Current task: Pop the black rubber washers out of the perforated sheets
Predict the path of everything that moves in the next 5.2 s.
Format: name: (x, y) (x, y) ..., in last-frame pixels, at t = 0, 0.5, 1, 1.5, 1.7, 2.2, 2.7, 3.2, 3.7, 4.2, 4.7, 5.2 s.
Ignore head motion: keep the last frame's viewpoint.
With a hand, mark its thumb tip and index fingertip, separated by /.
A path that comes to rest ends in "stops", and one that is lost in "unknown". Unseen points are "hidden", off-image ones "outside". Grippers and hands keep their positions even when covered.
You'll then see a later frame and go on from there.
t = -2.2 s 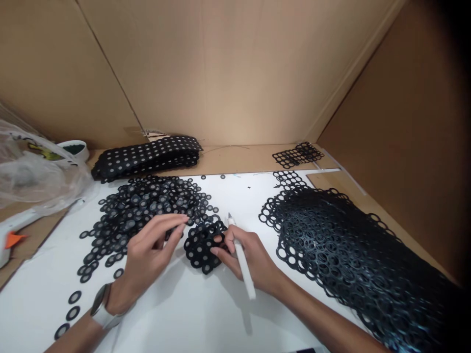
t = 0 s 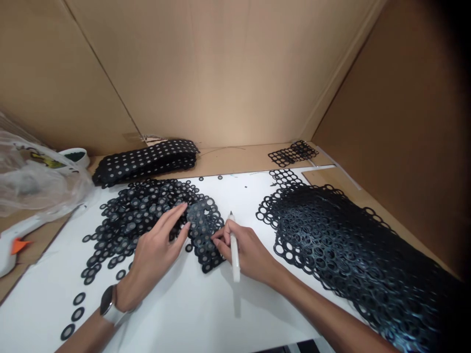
black perforated rubber washer sheet: (206, 235) (206, 236) (214, 243) (211, 243) (211, 241) (206, 244) (206, 244) (234, 273) (244, 285) (259, 275) (251, 271) (248, 274)
white pen-style craft knife: (234, 249) (231, 249) (241, 241) (241, 247) (236, 256) (237, 260) (238, 251) (299, 319) (330, 320) (366, 321) (242, 226) (233, 239)
left hand: (188, 224)/(188, 204) (191, 220)/(194, 204) (201, 240)/(210, 231) (205, 244)/(209, 227) (203, 244)/(212, 229) (191, 231)/(197, 234) (174, 213)/(175, 203) (197, 241)/(202, 229) (198, 241)/(201, 222) (206, 237)/(203, 232) (199, 240)/(201, 232) (195, 241)/(197, 232)
right hand: (218, 242)/(229, 243) (215, 241)/(227, 243) (217, 230)/(232, 235) (218, 237)/(232, 240) (219, 245)/(231, 250) (222, 258)/(231, 256) (225, 250)/(235, 248) (264, 293)/(287, 309) unknown

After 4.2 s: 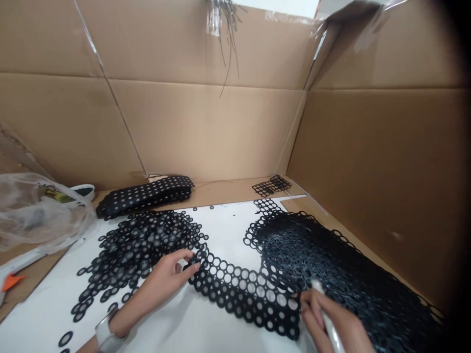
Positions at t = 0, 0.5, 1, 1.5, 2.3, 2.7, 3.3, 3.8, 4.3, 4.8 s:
black perforated rubber washer sheet: (245, 294) (239, 290) (235, 294) (234, 298) (232, 292) (231, 293) (227, 294) (230, 297) (228, 300) (227, 296)
white pen-style craft knife: (328, 322) (229, 247) (222, 260) (222, 271) (225, 258) (224, 259) (221, 267) (218, 265) (218, 266) (218, 257)
left hand: (198, 261)/(196, 259) (192, 264)/(194, 259) (189, 266)/(190, 258) (191, 263)/(196, 267) (191, 271)/(197, 255) (190, 271)/(198, 255) (180, 251)/(182, 262) (181, 252)/(183, 244) (190, 265)/(197, 265) (171, 240)/(173, 232)
right hand: (301, 295)/(316, 312) (209, 261)/(223, 246) (202, 266)/(216, 254) (199, 272)/(216, 268) (199, 262)/(216, 255) (198, 273)/(213, 258) (199, 273)/(211, 264) (202, 279)/(212, 259) (197, 276)/(210, 260) (199, 266)/(208, 248)

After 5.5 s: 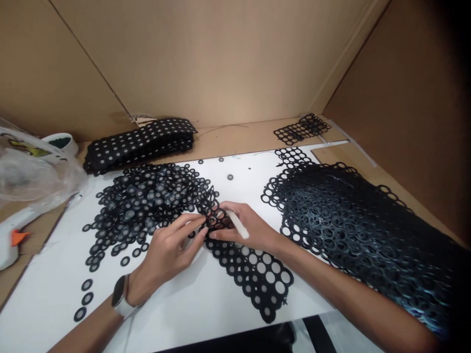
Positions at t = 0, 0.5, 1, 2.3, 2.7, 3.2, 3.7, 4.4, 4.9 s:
black perforated rubber washer sheet: (240, 260) (238, 258) (237, 259) (234, 252) (234, 252) (229, 256) (226, 252) (231, 252) (227, 252)
white pen-style craft knife: (235, 222) (239, 223) (241, 222) (241, 222) (246, 220) (243, 227) (248, 225) (248, 228) (240, 224)
left hand: (202, 232)/(207, 221) (163, 199)/(173, 202) (201, 231)/(205, 219) (170, 201)/(167, 189) (202, 232)/(207, 219) (199, 231)/(205, 232) (152, 195)/(163, 201) (210, 244)/(211, 232) (204, 234)/(207, 225)
right hand: (208, 242)/(215, 223) (212, 239)/(218, 225) (213, 241)/(214, 220) (218, 241)/(216, 219) (215, 241)/(215, 222) (208, 249)/(214, 229) (211, 243)/(214, 228) (219, 252)/(218, 232) (213, 249)/(215, 227)

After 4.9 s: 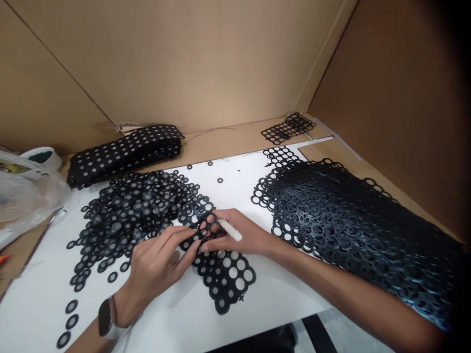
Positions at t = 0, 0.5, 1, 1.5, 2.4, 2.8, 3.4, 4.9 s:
black perforated rubber washer sheet: (216, 259) (211, 264) (217, 253) (215, 254) (214, 251) (214, 249) (202, 247) (205, 239)
white pen-style craft knife: (228, 228) (225, 244) (228, 229) (225, 236) (231, 242) (231, 239) (228, 249) (233, 245)
left hand: (194, 241)/(195, 233) (175, 230)/(178, 227) (186, 237)/(194, 225) (187, 239)/(194, 231) (159, 213)/(161, 204) (194, 244)/(196, 230) (158, 214)/(169, 220) (188, 239)/(196, 230)
right hand: (200, 257)/(203, 234) (196, 265)/(202, 243) (201, 251)/(207, 224) (200, 269)/(205, 233) (206, 255)/(207, 236) (198, 254)/(206, 242) (193, 259)/(201, 247) (196, 250)/(202, 238)

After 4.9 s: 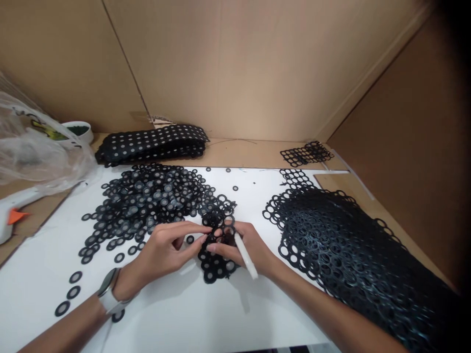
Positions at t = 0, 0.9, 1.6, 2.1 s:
left hand: (201, 237)/(210, 230) (200, 245)/(209, 235) (187, 224)/(188, 224) (205, 242)/(211, 235)

